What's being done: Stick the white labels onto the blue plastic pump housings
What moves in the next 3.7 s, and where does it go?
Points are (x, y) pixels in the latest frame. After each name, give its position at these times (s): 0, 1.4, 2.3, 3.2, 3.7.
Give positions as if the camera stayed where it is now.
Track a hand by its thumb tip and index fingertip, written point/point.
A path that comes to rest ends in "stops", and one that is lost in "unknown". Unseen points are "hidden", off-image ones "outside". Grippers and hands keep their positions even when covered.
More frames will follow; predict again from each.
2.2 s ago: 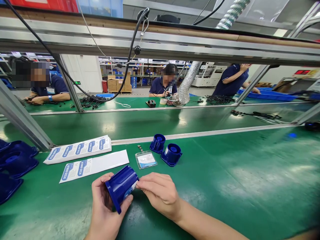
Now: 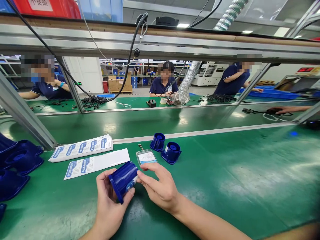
blue plastic pump housing: (123, 180) (126, 174) (126, 176) stops
left hand: (131, 187)/(113, 174) (132, 183)/(119, 166) (128, 183)/(118, 166) (125, 181)/(116, 166) (126, 180)/(121, 168)
right hand: (144, 176)/(138, 172) (143, 179)/(138, 182) (146, 189)/(138, 188) (143, 187)/(138, 184) (140, 191)/(138, 187)

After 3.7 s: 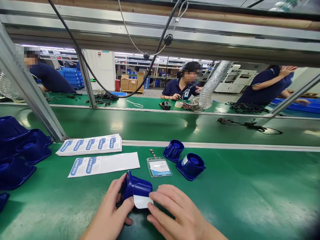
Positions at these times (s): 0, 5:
white and blue label: (142, 201) (140, 216)

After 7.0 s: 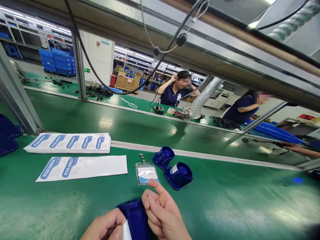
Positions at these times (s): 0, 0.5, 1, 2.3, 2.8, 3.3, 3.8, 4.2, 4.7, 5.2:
blue plastic pump housing: hidden hidden (133, 218) (121, 210) (120, 209) (120, 210) (121, 209) (122, 208) (121, 209) (120, 212)
white and blue label: hidden hidden (132, 232) (128, 209) (127, 206) (126, 210) (126, 210) (127, 211) (125, 215) (124, 216)
right hand: (148, 195)/(146, 184) (150, 210)/(145, 185) outside/(136, 188) (140, 204)/(137, 194) (125, 230)/(129, 184) (123, 231)/(125, 187) (125, 232)/(125, 188) (127, 229)/(126, 189) (129, 215)/(125, 191) (125, 207)/(126, 202)

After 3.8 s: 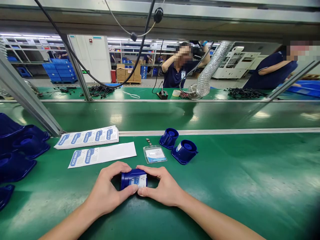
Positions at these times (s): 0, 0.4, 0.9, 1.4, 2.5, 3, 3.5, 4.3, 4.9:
blue plastic pump housing: (134, 181) (134, 180) (133, 181) (132, 182) (137, 190) (137, 191) (136, 193) (140, 192) (139, 191)
white and blue label: (138, 181) (138, 182) (136, 184) (136, 185) (138, 193) (140, 195) (139, 196) (142, 200) (141, 196)
left hand: (135, 186)/(130, 173) (136, 186)/(130, 176) (136, 174)/(129, 176) (134, 169)/(130, 177) (128, 176)/(135, 181) (130, 174)/(135, 172) (131, 174)/(135, 179) (135, 181)/(136, 177) (133, 179)/(133, 170)
right hand: (138, 196)/(136, 167) (139, 194)/(136, 167) (139, 183)/(135, 169) (135, 178)/(137, 176) (134, 183)/(147, 179) (134, 203)/(133, 178) (133, 202)/(132, 179) (133, 190)/(134, 181) (146, 192)/(143, 179)

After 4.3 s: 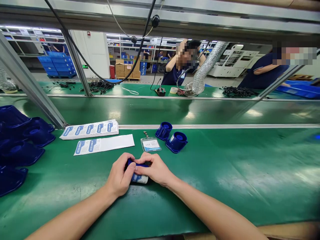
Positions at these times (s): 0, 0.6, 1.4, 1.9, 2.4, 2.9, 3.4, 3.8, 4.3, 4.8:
blue plastic pump housing: (138, 172) (138, 173) (129, 167) (125, 156) (124, 154) (126, 152) (120, 157) (120, 156) (123, 155) (122, 158)
white and blue label: (139, 178) (139, 176) (129, 166) (124, 155) (122, 156) (125, 153) (119, 161) (117, 161) (121, 159) (121, 160)
left hand: (134, 163)/(135, 162) (132, 162)/(132, 156) (111, 145)/(118, 139) unknown
right hand: (132, 170)/(133, 165) (143, 172)/(140, 163) (135, 159)/(128, 166) (134, 156)/(122, 151) (128, 158)/(124, 150) (135, 154)/(124, 148) (125, 160)/(119, 152) (122, 162)/(118, 153) (128, 156)/(121, 151) (129, 154)/(120, 150)

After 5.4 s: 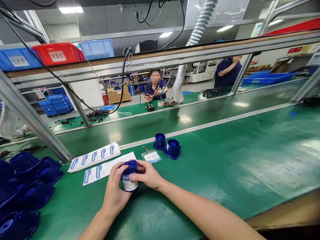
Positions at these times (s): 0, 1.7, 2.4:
blue plastic pump housing: (130, 175) (185, 166) (185, 166)
left hand: (131, 181)/(128, 166) (112, 166)/(113, 164) (93, 174)/(89, 166)
right hand: (130, 178)/(127, 164) (148, 161)/(149, 152) (106, 169)/(99, 164)

